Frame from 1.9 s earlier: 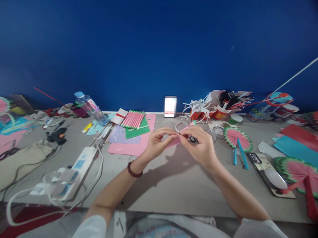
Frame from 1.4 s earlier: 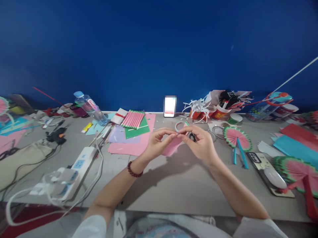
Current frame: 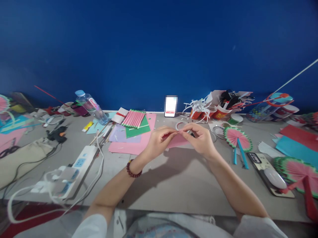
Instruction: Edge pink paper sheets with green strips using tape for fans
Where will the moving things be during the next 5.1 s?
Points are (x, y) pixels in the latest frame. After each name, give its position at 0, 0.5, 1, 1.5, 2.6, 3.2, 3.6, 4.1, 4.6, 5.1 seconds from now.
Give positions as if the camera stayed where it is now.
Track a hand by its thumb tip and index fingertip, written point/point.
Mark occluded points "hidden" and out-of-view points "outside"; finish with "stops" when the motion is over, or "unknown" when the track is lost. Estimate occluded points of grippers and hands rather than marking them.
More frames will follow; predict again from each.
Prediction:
left hand: (177, 134)/(180, 135) (176, 133)/(178, 137) (177, 135)/(178, 139) (175, 134)/(178, 138) (175, 135)/(175, 138) (175, 136)/(177, 138) (172, 134)/(173, 137) (176, 136)/(176, 137) (174, 134)/(174, 128) (173, 132)/(172, 134)

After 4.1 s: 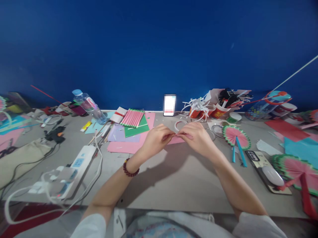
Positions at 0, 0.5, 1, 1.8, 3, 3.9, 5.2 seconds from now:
pink paper sheet with green edges: (175, 140) (176, 137) (177, 139) (176, 140) (173, 142) (164, 140) (172, 138)
left hand: (175, 135)/(175, 136) (172, 132)/(173, 127) (171, 131)/(171, 133) (174, 131)/(173, 128) (173, 132)/(174, 134) (161, 120)/(158, 124) (174, 133)/(176, 132)

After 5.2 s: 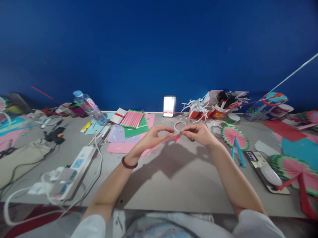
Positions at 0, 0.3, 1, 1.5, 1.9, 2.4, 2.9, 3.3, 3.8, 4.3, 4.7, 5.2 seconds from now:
pink paper sheet with green edges: (171, 138) (174, 165) (170, 145) (172, 149) (169, 150) (170, 147) (169, 152) (171, 153) (172, 153) (170, 152) (168, 152) (173, 153)
right hand: (181, 132)/(179, 133) (176, 136)/(181, 140) (183, 131)/(180, 131) (179, 132)/(179, 135) (177, 134)/(178, 136) (178, 134)/(177, 136) (177, 136)/(177, 137) (177, 141)/(175, 140) (181, 145)/(175, 139) (174, 145)/(172, 138) (175, 146)/(174, 138) (180, 137)/(176, 137)

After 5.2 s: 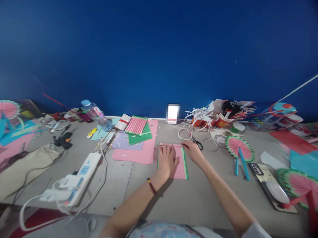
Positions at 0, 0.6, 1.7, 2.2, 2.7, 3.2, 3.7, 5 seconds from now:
left hand: (179, 156)/(173, 145) (183, 163)/(183, 149) (183, 159)/(179, 145) (184, 160)/(179, 147) (182, 159)/(179, 147) (179, 157)/(180, 146) (172, 156)/(172, 145) (162, 144)/(164, 145)
right hand: (184, 146)/(180, 145) (184, 147)/(182, 149) (184, 149)/(182, 149) (186, 154)/(181, 148) (184, 154)/(177, 146) (184, 155)/(177, 146) (184, 155)/(178, 146) (184, 146)/(180, 145)

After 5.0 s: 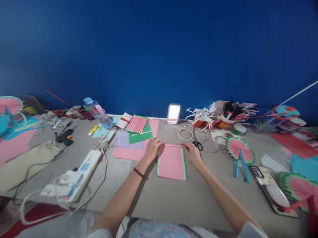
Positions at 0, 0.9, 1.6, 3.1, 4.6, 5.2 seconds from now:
pink paper sheet with green edges: (172, 162) (172, 163) (172, 144) stops
left hand: (162, 144)/(164, 144) (163, 144)/(166, 145) (165, 158)/(165, 160) (165, 154)/(166, 154) (160, 155)/(161, 157) (160, 157)/(162, 158)
right hand: (184, 146)/(180, 144) (182, 145)/(180, 147) (186, 158)/(182, 157) (186, 153)/(182, 154) unknown

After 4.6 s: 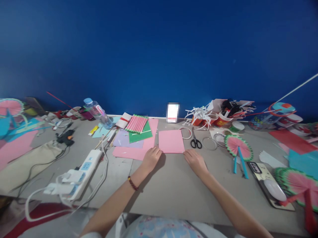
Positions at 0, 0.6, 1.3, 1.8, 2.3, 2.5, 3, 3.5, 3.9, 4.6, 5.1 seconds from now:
left hand: (160, 154)/(161, 155) (159, 156)/(162, 157) (164, 164)/(166, 154) (164, 154)/(166, 154) (163, 151)/(165, 153) (161, 151)/(165, 152) (162, 151)/(165, 152) (161, 151)/(164, 153) (164, 159)/(168, 153) (172, 167)/(170, 153) (167, 165)/(167, 156)

